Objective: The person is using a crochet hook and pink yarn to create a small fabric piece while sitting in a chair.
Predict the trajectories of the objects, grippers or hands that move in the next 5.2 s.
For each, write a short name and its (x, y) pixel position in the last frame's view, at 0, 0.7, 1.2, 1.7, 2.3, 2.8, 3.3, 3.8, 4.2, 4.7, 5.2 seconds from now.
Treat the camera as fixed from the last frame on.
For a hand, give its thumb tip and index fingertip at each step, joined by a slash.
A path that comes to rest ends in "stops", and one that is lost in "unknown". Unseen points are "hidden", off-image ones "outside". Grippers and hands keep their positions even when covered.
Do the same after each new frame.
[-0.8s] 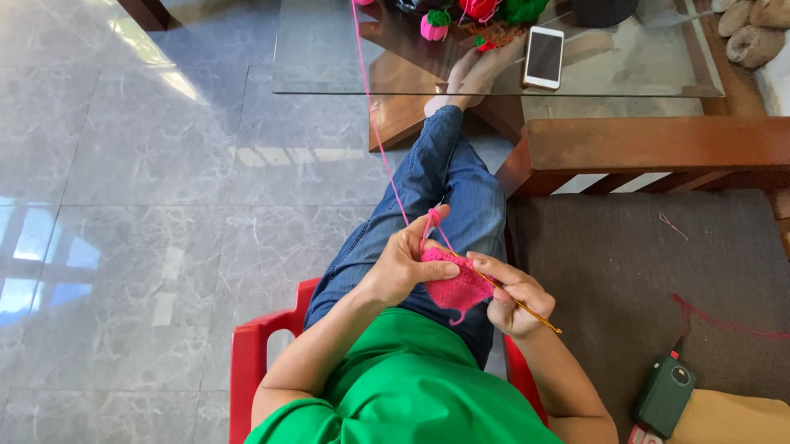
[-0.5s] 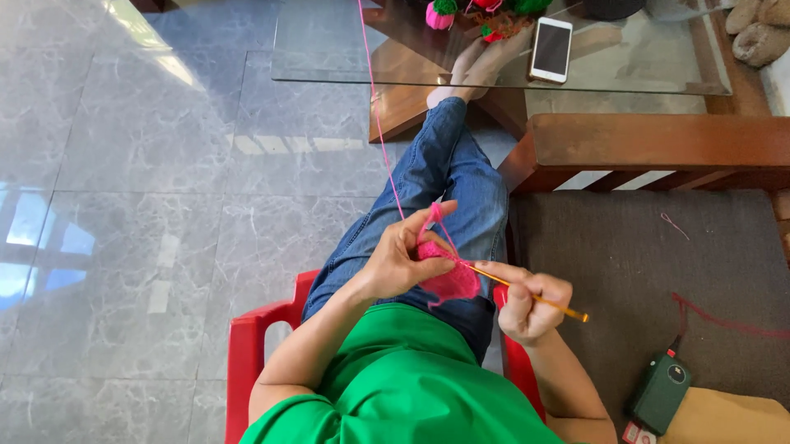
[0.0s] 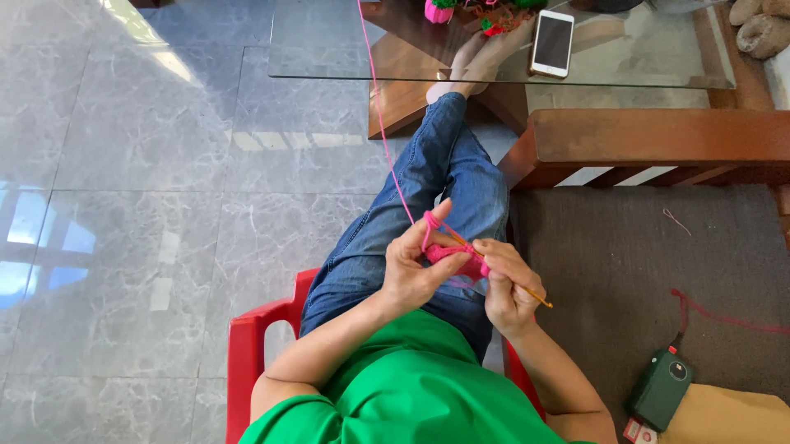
gold crochet hook: (496, 266) (527, 291) (529, 272) (518, 267) (513, 313) (522, 304) (516, 298) (520, 266) (488, 283) (535, 305) (541, 291)
pink crocheted fabric piece: (457, 261) (457, 270) (452, 306) (469, 281) (487, 341) (494, 330) (488, 324) (479, 284) (459, 276) (459, 286) (430, 321)
left hand: (472, 256)/(454, 202) (464, 263)/(461, 210) (465, 290)/(474, 267) (474, 270)/(469, 231) (441, 236)/(456, 199) (439, 245)/(432, 273) (461, 268)/(461, 223) (487, 284)/(457, 186) (480, 280)/(459, 197) (469, 281)/(468, 210) (455, 314)/(497, 275)
right hand: (493, 270)/(485, 260) (521, 295)/(509, 278) (536, 267)/(521, 271) (509, 262)/(494, 260) (532, 304)/(510, 313) (540, 291)/(520, 302) (532, 286)/(513, 295) (527, 262)/(509, 261) (479, 291)/(476, 283) (533, 315)/(521, 295) (560, 292)/(534, 292)

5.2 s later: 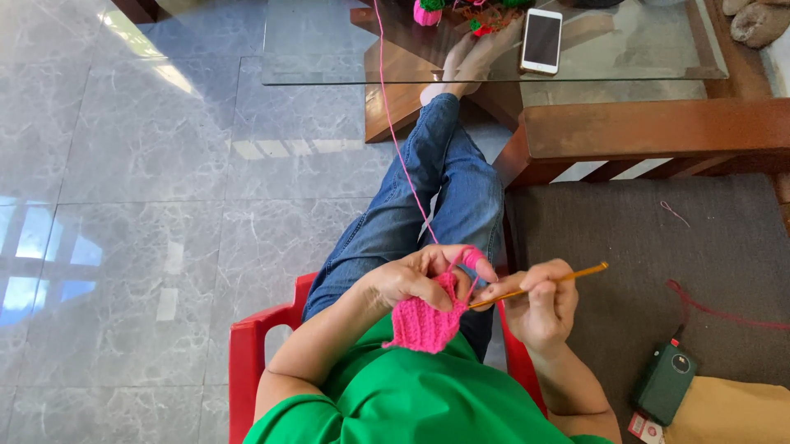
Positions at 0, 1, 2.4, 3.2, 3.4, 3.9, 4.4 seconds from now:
gold crochet hook: (536, 286) (538, 263) (525, 259) (526, 287) (510, 311) (498, 297) (541, 279)
pink crocheted fabric piece: (426, 319) (486, 287) (467, 276) (454, 280) (452, 263) (459, 276) (455, 297)
left hand: (450, 311)/(491, 272) (484, 296)/(487, 224) (465, 295)/(452, 193) (461, 280)/(459, 206) (469, 264)/(458, 201) (471, 272)/(460, 205) (458, 287)/(463, 210)
right hand: (554, 286)/(529, 287) (516, 258)/(527, 266) (512, 260)/(513, 260) (489, 278)/(471, 273) (475, 284)/(483, 291) (473, 287)/(482, 285) (521, 270)/(525, 275)

